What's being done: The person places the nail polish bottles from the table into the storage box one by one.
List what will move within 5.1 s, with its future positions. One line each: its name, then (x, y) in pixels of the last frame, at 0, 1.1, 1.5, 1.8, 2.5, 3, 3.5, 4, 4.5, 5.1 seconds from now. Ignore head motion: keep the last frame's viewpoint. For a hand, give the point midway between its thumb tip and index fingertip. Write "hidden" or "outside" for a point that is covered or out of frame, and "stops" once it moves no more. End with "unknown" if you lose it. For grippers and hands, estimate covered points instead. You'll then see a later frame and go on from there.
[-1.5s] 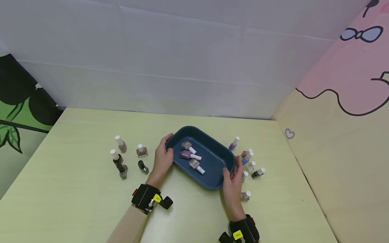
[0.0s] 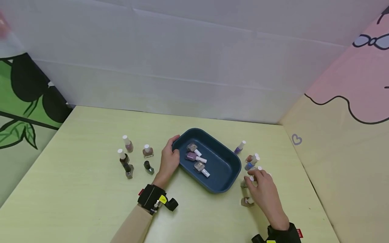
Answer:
clear glitter nail polish bottle with white cap: (246, 183) (245, 182) (244, 182) (244, 180) (248, 165) (231, 162) (221, 167) (219, 170) (216, 168) (213, 167)
right hand: (241, 176) (242, 178) (242, 177) (242, 174) (246, 161) (227, 159) (215, 163) (213, 164) (211, 164) (206, 168)

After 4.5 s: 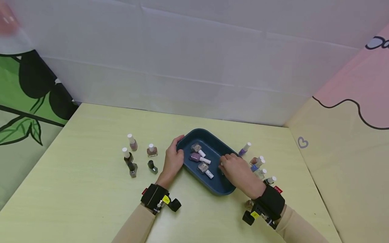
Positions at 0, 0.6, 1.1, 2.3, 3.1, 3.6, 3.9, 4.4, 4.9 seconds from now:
right hand: (215, 165) (210, 169) (209, 173) (213, 172) (231, 176) (237, 190) (237, 199) (239, 205) (243, 205)

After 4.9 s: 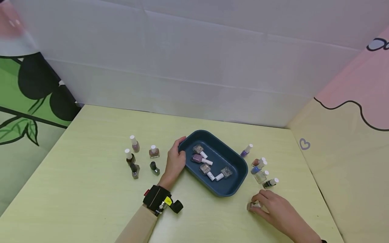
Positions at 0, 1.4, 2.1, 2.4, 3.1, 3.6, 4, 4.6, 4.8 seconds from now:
brownish-pink nail polish bottle with white cap: (252, 206) (254, 203) (251, 188) (244, 177) (222, 152) (210, 148) (208, 150) (210, 152) (211, 153)
right hand: (245, 207) (249, 202) (247, 185) (239, 175) (217, 150) (204, 147) (203, 148) (207, 154) (209, 155)

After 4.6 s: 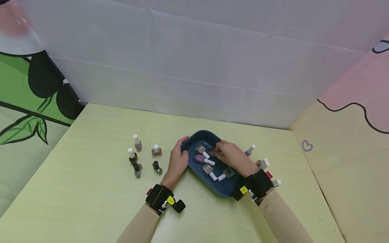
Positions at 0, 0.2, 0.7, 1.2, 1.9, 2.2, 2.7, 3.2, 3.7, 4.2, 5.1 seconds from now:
right hand: (210, 154) (212, 155) (213, 159) (212, 160) (229, 157) (246, 159) (265, 170) (269, 180) (269, 181) (269, 182) (278, 177)

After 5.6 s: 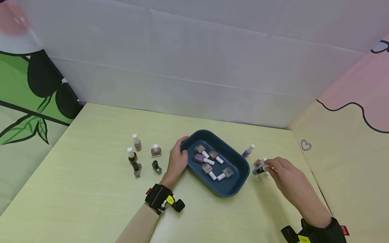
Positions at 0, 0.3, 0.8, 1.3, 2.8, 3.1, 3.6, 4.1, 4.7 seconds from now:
black nail polish bottle with white cap: (261, 169) (246, 171) (233, 182) (229, 186) (217, 184) (218, 185) (224, 184) stops
right hand: (259, 167) (242, 167) (228, 177) (221, 180) (210, 183) (211, 183) (216, 173) (228, 160) (235, 156)

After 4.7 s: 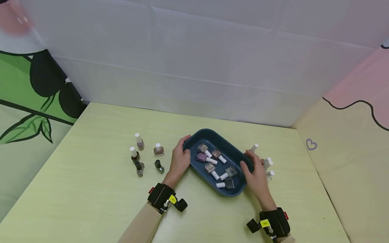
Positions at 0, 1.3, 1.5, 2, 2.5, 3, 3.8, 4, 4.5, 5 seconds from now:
gray nail polish bottle with black cap: (139, 169) (139, 169) (139, 169) (139, 169) (139, 169) (139, 169) (140, 168) (140, 168) (140, 169) (147, 157)
left hand: (183, 142) (183, 142) (183, 141) (183, 138) (145, 152) (133, 166) (137, 164) (138, 164) (136, 165) (144, 156)

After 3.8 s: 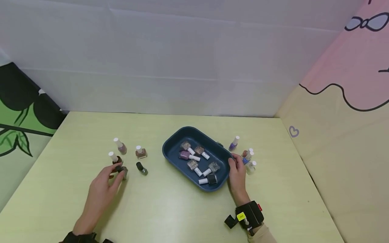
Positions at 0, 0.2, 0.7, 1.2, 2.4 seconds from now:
gray nail polish bottle with black cap: (122, 171) (122, 171) (122, 172) (125, 161) (184, 155)
left hand: (119, 168) (120, 168) (118, 170) (121, 160) (179, 156)

